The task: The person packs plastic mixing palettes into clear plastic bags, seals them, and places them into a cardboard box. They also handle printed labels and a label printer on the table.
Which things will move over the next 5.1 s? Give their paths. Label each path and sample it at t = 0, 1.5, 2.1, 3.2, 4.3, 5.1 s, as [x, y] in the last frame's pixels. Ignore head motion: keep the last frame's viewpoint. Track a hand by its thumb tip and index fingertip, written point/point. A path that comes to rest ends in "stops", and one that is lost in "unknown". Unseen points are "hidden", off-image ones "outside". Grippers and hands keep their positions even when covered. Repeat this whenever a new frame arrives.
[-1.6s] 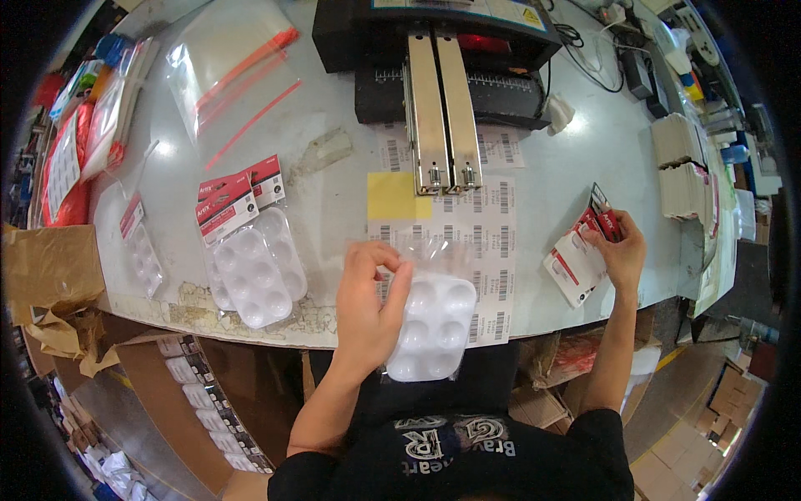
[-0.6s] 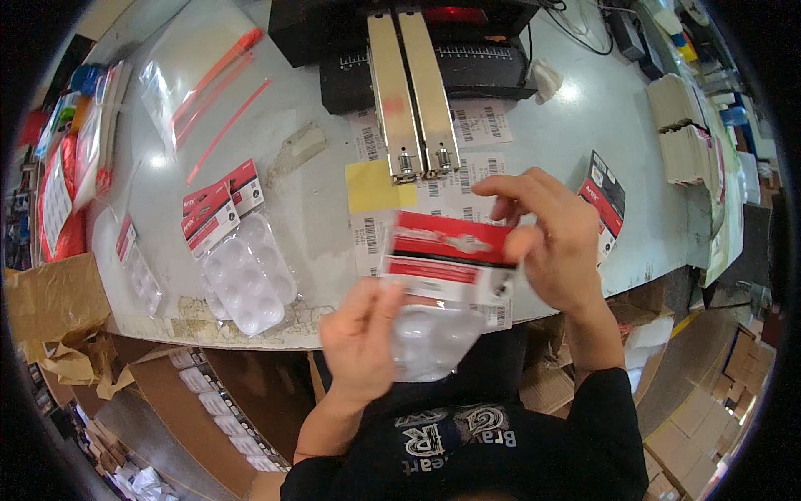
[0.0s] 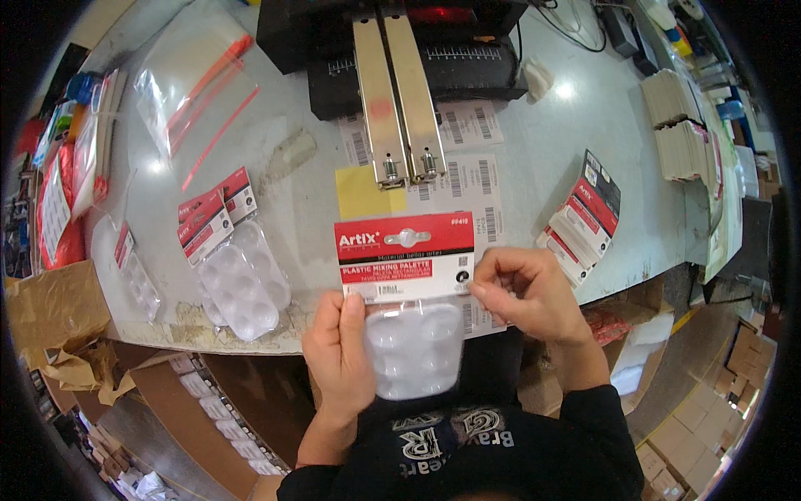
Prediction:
bagged white mixing palette: [414, 348] [233, 282] stops
red Artix header card: [405, 256] [199, 218] stops
bagged white mixing palette: hidden [420, 340] [418, 343] [407, 294] hidden [285, 253]
red Artix header card: hidden [440, 259] [428, 263] [392, 203] hidden [246, 191]
bagged white mixing palette: hidden hidden hidden [406, 360] [406, 360] [429, 344]
red Artix header card: hidden hidden hidden hidden [592, 202] [450, 264]
left hand: [350, 295]/[364, 299] [412, 298]/[411, 286] [383, 286]/[386, 279] [350, 220]/[366, 241] [272, 252]/[257, 253] [407, 296]/[410, 296]
right hand: [474, 289]/[473, 294] [448, 270]/[462, 228] [444, 270]/[459, 230] [458, 228]/[451, 239] [578, 228]/[605, 176] [445, 291]/[464, 260]

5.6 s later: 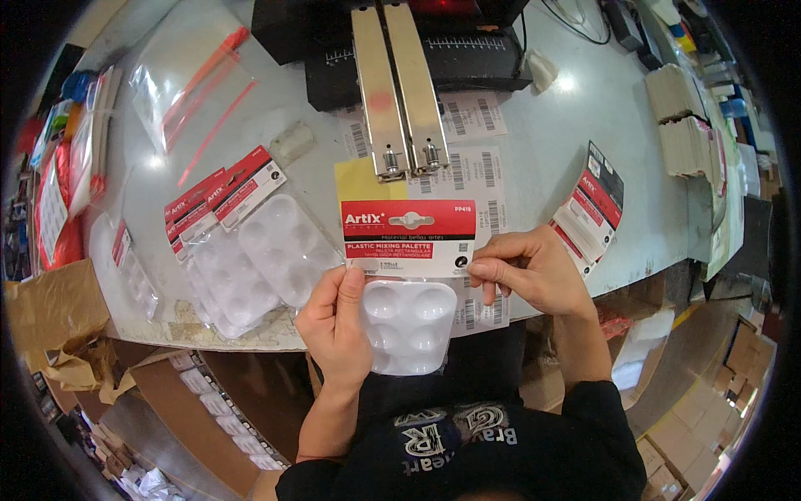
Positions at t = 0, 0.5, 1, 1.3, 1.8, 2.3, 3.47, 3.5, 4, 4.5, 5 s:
bagged white mixing palette: [408, 326] [415, 303] [418, 292] [416, 293] [411, 260] [240, 269] [197, 256] stops
red Artix header card: [408, 237] [398, 211] [398, 198] [398, 195] [387, 162] [206, 203] [179, 187] stops
bagged white mixing palette: hidden hidden hidden hidden [404, 346] [404, 346] [432, 341] [431, 342] [411, 331] [424, 317] [410, 259]
red Artix header card: hidden hidden hidden hidden hidden [598, 198] [462, 248] [460, 252] [417, 241] [403, 219] [389, 160]
left hand: [353, 269]/[363, 264] [355, 237]/[369, 254] [352, 219]/[366, 242] [353, 216]/[367, 238] [342, 187]/[354, 213] [209, 226]/[193, 213] [409, 295]/[413, 294] [408, 295]/[411, 295] [358, 277]/[372, 277] [358, 255]/[372, 274] [346, 196]/[360, 211]
right hand: [469, 267]/[469, 275] [460, 228]/[460, 237] [463, 213]/[460, 219] [461, 214]/[456, 218] [458, 185]/[452, 187] [580, 201]/[611, 159] [444, 277]/[464, 239] [439, 279]/[459, 244] [469, 265]/[470, 250] [467, 238]/[467, 248] [463, 181]/[459, 188]

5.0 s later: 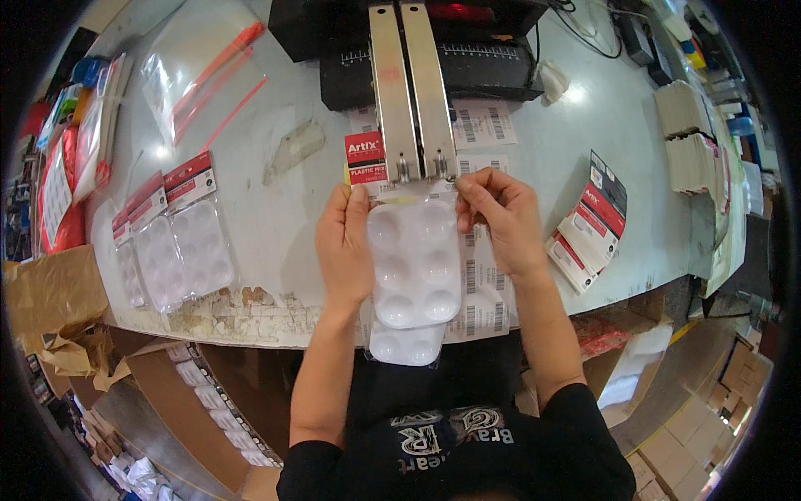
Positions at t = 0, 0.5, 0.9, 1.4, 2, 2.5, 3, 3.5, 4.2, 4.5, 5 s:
bagged white mixing palette: [414, 263] [228, 276] stops
red Artix header card: [398, 163] [204, 205] stops
bagged white mixing palette: [405, 344] [413, 315] [428, 320] [425, 314] [435, 340] [411, 322] [415, 299] [400, 271] [242, 246] stops
red Artix header card: hidden [603, 203] [574, 226] [582, 237] [473, 267] [424, 237] [404, 201] [391, 169] [206, 195] stops
bagged white mixing palette: hidden hidden hidden hidden hidden hidden hidden [414, 346] [427, 309] [441, 326] [434, 344]
red Artix header card: hidden hidden hidden hidden hidden hidden hidden hidden [605, 194] [532, 258] [472, 263]
sheet of barcode labels: [432, 243] [432, 243] [432, 243] [432, 243] [432, 243] [432, 243] [432, 243] [432, 243] [449, 257] stops
left hand: [355, 196]/[367, 212] [389, 270]/[367, 263] [420, 264]/[403, 256] [416, 259]/[405, 255] [418, 293]/[419, 289] [362, 264]/[372, 260] [355, 228]/[365, 244] [321, 198]/[334, 207] [421, 260]/[409, 254] [426, 292]/[434, 279] [415, 293]/[416, 293]
right hand: [471, 188]/[467, 194] [589, 228]/[606, 178] [554, 248]/[581, 201] [550, 263]/[580, 202] [467, 296]/[486, 267] [477, 273]/[476, 284] [461, 227]/[460, 239] [481, 201]/[475, 185] [588, 212]/[606, 177] [522, 274]/[537, 238] [466, 282]/[474, 249]

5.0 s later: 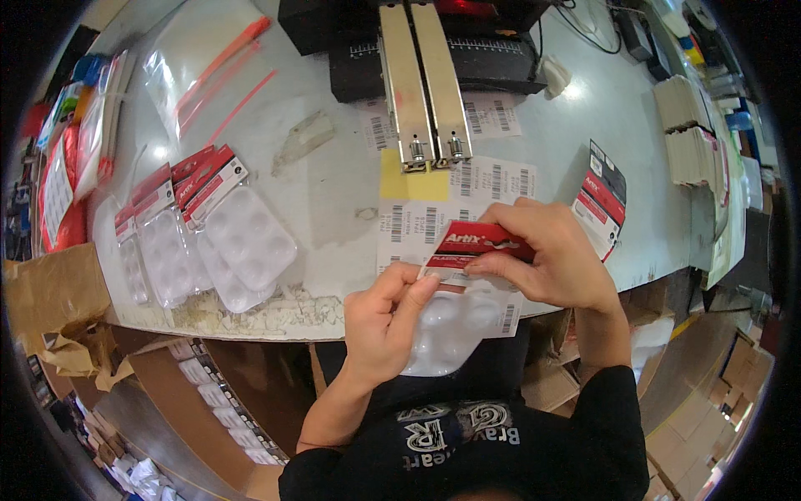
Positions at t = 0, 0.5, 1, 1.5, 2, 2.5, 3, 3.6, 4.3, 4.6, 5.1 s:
bagged white mixing palette: [444, 332] [427, 315] [426, 249] [229, 271] [207, 262] hidden hidden hidden hidden hidden hidden
red Artix header card: [482, 250] [429, 217] [409, 152] [199, 201] [184, 206] hidden hidden hidden hidden hidden hidden
stack of bagged white palettes: hidden hidden hidden hidden hidden hidden hidden hidden [476, 364] [476, 369] [599, 433]
left hand: [426, 281]/[426, 281] [372, 261]/[386, 261] [362, 180]/[371, 207] [214, 223]/[175, 205] [268, 238]/[240, 201] [353, 286]/[348, 260] [560, 405]/[579, 390] [542, 399]/[565, 391] [543, 400]/[562, 392] [539, 400]/[560, 389] [553, 463]/[615, 396]
right hand: [476, 269]/[484, 236] [490, 256]/[485, 259] [471, 173]/[463, 181] [585, 219]/[613, 190] [547, 259]/[561, 230] [577, 371]/[594, 359] [406, 435]/[410, 438] [446, 356]/[469, 366] [462, 348]/[476, 360] [455, 367]/[477, 372] [548, 463]/[614, 419]

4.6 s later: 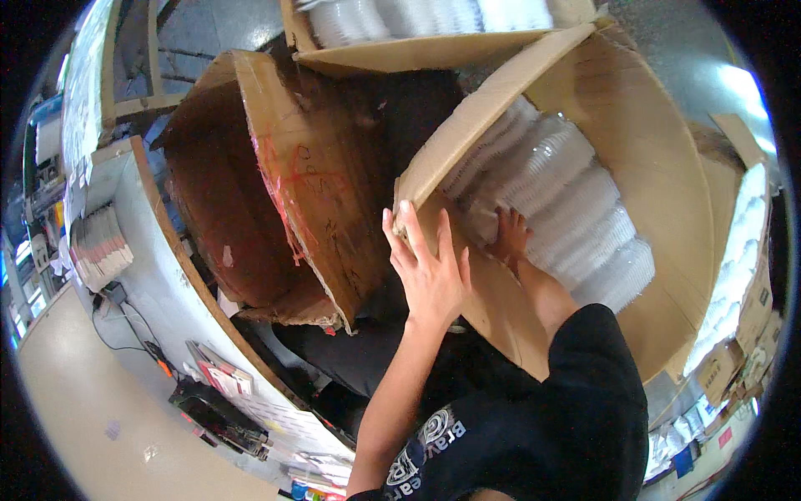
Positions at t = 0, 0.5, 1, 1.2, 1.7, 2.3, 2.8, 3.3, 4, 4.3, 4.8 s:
stack of bagged white palettes: [488, 225] [332, 444] [309, 455] [300, 472] [291, 481] stops
bagged white mixing palette: hidden hidden hidden hidden [311, 460] [317, 468] [318, 474] [318, 469] [319, 476] [306, 441] [317, 431]
red Artix header card: hidden hidden hidden hidden [206, 340] [261, 460] [283, 469] [284, 461] [286, 467] [273, 435] [279, 426]
left hand: [464, 251]/[442, 215] [409, 455]/[284, 396] [308, 447]/[307, 426] [303, 456]/[306, 446] [295, 461]/[298, 462] [297, 467]/[294, 457] [302, 472]/[302, 466] [307, 471]/[309, 463] [308, 474]/[313, 469] [289, 447]/[295, 443] [298, 444]/[302, 437]
right hand: [488, 247]/[501, 210] [435, 439]/[329, 371] [289, 436]/[280, 417] [209, 371]/[179, 360] [233, 350]/[193, 337] [269, 465]/[255, 454] [288, 471]/[274, 465] [281, 460]/[289, 459] [282, 466]/[288, 466] [263, 428]/[270, 428] [241, 395]/[222, 387]

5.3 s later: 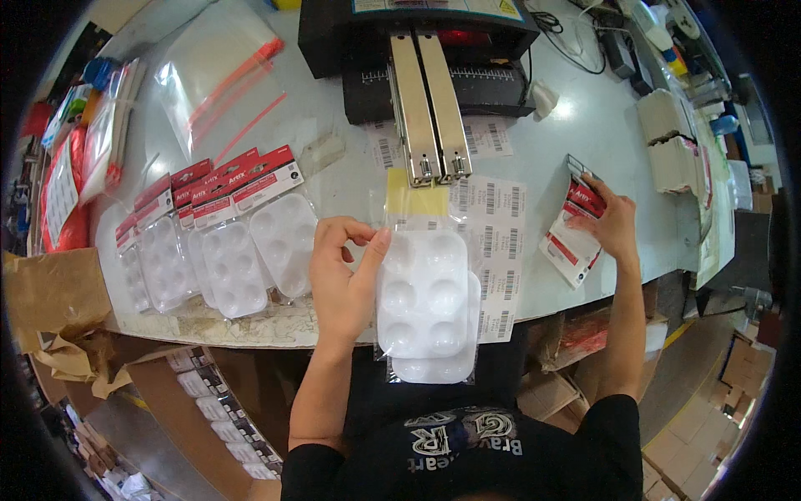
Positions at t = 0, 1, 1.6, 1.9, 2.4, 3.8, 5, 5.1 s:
bagged white mixing palette: [423, 292] [425, 351] [430, 307] [429, 268] [431, 266] [291, 245] stops
red Artix header card: [584, 198] [432, 257] [421, 212] [408, 172] [411, 171] [267, 177] stops
bagged white mixing palette: hidden hidden hidden hidden hidden [453, 357] [428, 344] [429, 308]
red Artix header card: hidden hidden hidden hidden hidden [482, 277] [426, 245] [419, 209]
left hand: [379, 238]/[367, 238] [378, 290]/[386, 286] [375, 229]/[387, 251] [375, 197]/[375, 226] [377, 200]/[380, 223] [438, 310]/[438, 300] [376, 260]/[385, 279] [370, 222]/[376, 249]
right hand: [569, 224]/[589, 179] [493, 268]/[490, 266] [476, 232]/[474, 240] [465, 191]/[462, 199] [467, 194]/[462, 196] [464, 290]/[489, 258] [480, 266]/[478, 275] [475, 225]/[473, 235]

